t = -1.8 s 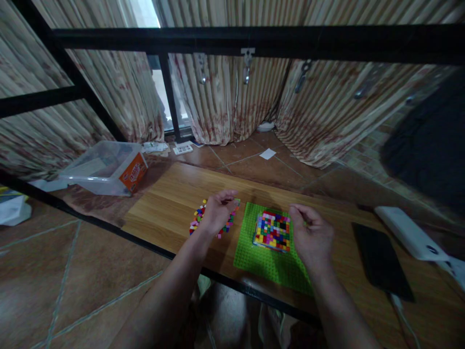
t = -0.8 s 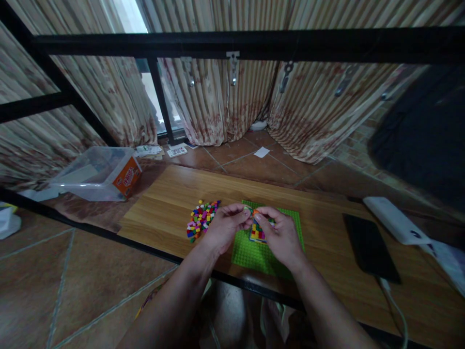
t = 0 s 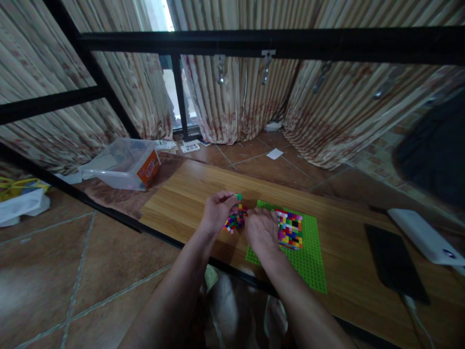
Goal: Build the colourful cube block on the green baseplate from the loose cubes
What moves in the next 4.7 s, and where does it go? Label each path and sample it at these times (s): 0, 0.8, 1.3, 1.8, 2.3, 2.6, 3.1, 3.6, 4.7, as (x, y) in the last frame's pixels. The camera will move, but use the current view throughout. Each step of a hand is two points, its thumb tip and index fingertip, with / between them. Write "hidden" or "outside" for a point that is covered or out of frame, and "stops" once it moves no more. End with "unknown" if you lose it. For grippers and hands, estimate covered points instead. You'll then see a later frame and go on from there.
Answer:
green baseplate: (288, 248) (288, 248) (288, 248) (288, 248) (288, 248) (288, 248) (288, 248) (288, 248) (299, 253)
colourful cube block: (288, 230) (288, 230) (288, 230) (288, 230) (288, 230) (288, 230) (288, 230) (288, 230) (298, 236)
small green cube: (239, 197) (252, 206) hidden hidden hidden hidden hidden hidden hidden
left hand: (243, 196)/(238, 198) (256, 208)/(252, 211) (245, 209)/(246, 208) (258, 223)/(263, 223) (267, 239)/(269, 239) (270, 239)/(269, 240) (270, 229)/(267, 241) (270, 229)/(270, 235) (292, 252)/(289, 231)
right hand: (249, 216)/(248, 219) (254, 203)/(252, 211) (248, 218)/(246, 218) (286, 206)/(282, 209) (294, 207)/(290, 209) (294, 208)/(291, 210) (294, 209)/(292, 206) (292, 211)/(288, 209) (306, 210)/(304, 228)

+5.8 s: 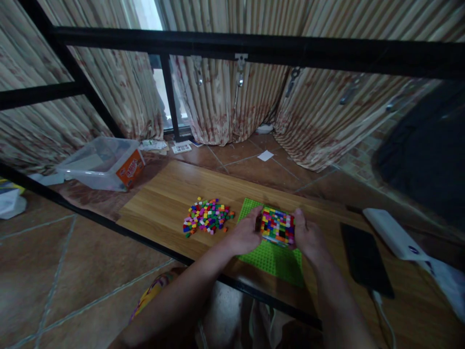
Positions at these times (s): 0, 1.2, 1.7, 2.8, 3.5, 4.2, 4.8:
green baseplate: (271, 242) (259, 238) stops
colourful cube block: (278, 227) (266, 224) stops
left hand: (260, 238)/(267, 209) (223, 215)/(228, 216) (250, 210)/(255, 210) (274, 207)/(281, 209) (274, 207)/(281, 210) (272, 207)/(282, 211) (270, 208)/(280, 207)
right hand: (296, 209)/(282, 223) (282, 207)/(274, 220) (283, 205)/(274, 219) (290, 203)/(274, 214) (281, 207)/(274, 217) (280, 207)/(273, 210) (280, 208)/(273, 210)

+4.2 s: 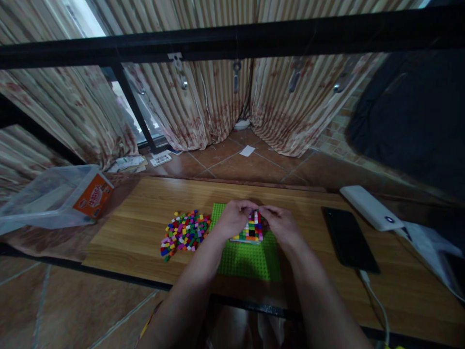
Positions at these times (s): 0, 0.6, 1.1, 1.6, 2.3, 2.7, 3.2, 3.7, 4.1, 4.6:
left hand: (251, 209)/(261, 210) (249, 210)/(259, 207) (249, 211)/(259, 207) (202, 214)/(208, 214) (204, 236)/(208, 240) (202, 228)/(206, 235) (204, 234)/(205, 237) (207, 230)/(209, 232) (206, 231)/(210, 232) (213, 221)/(221, 222)
right hand: (258, 208)/(254, 210) (258, 208)/(254, 210) (258, 208)/(255, 209) (270, 204)/(268, 206) (259, 206)/(259, 207) stops

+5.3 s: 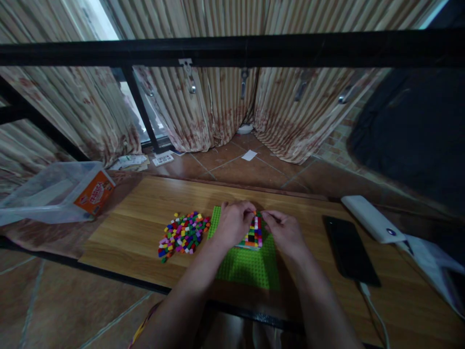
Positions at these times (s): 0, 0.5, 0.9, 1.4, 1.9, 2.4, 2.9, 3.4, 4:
small red cube: (237, 218) (258, 213) (257, 214) hidden hidden hidden hidden hidden hidden
left hand: (252, 214)/(257, 214) (251, 215)/(261, 217) (251, 218)/(261, 216) (250, 219)/(261, 218) (223, 218)/(230, 210) (204, 224)/(209, 226) (203, 225)/(208, 227) (203, 226)/(209, 229) (203, 229)/(208, 232)

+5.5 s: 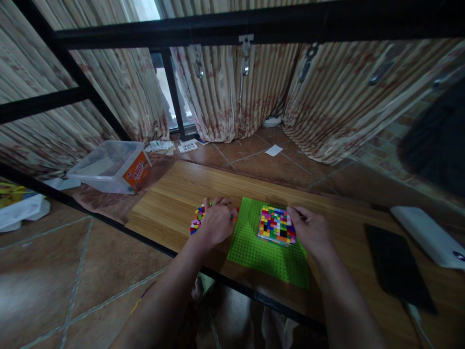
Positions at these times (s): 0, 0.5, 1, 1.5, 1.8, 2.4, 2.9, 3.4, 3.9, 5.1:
left hand: (231, 220)/(236, 220) (239, 210)/(242, 213) (281, 207)/(281, 211) (282, 207)/(288, 214) (281, 207)/(287, 215) (282, 207)/(286, 216) (270, 206)/(278, 206) (231, 210)/(238, 212) (233, 211)/(238, 214) (280, 209)/(285, 208)

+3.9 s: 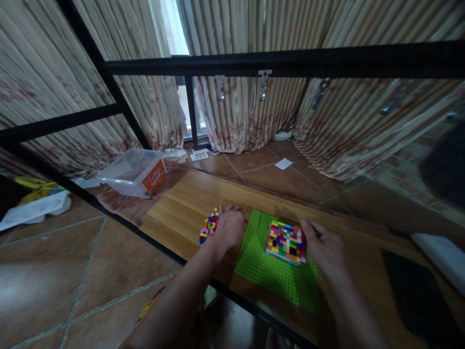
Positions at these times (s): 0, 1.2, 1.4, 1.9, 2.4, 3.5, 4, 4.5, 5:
left hand: (242, 223)/(247, 227) (290, 225)/(295, 224) (290, 226)/(294, 225) (288, 227)/(295, 224) (287, 227)/(296, 224) (246, 210)/(254, 208) (243, 223)/(246, 227) (279, 221)/(287, 222) (287, 223)/(294, 210)
right hand: (303, 223)/(299, 226) (306, 223)/(299, 225) (305, 223)/(298, 225) (292, 221)/(288, 222) (291, 222)/(288, 223) (319, 217)/(303, 221) (313, 217)/(305, 221) (309, 217)/(303, 219) (305, 218)/(300, 220)

